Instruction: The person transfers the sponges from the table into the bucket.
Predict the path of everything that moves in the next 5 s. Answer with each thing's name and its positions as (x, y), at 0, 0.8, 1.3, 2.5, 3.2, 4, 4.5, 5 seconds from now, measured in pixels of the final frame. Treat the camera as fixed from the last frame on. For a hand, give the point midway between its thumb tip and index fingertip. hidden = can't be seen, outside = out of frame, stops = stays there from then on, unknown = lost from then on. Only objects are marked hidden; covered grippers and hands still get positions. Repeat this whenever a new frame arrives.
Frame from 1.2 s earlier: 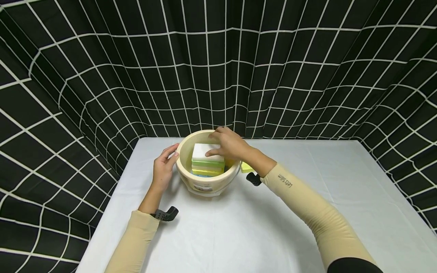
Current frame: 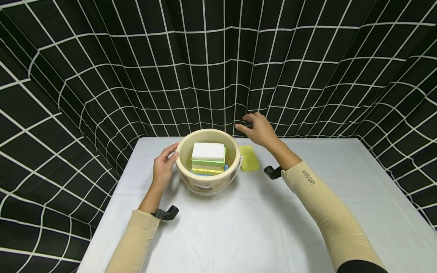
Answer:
yellow sponge: (249, 158) (249, 158) (249, 158) (246, 157) (246, 155) (246, 147) (246, 144) (244, 140)
right hand: (244, 123) (249, 134) (248, 140) (248, 155) (250, 150) (252, 142) (253, 139) (250, 136)

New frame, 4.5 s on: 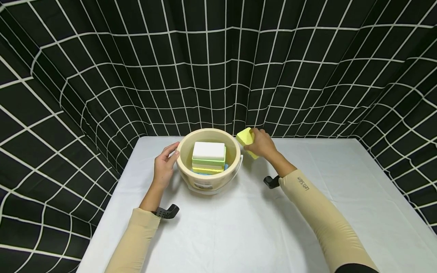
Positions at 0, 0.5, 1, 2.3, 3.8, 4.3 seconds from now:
yellow sponge: (248, 143) (246, 138) (245, 134) (229, 127) (211, 137) (206, 142)
right hand: (253, 138) (250, 135) (249, 133) (234, 127) (213, 138) (208, 144)

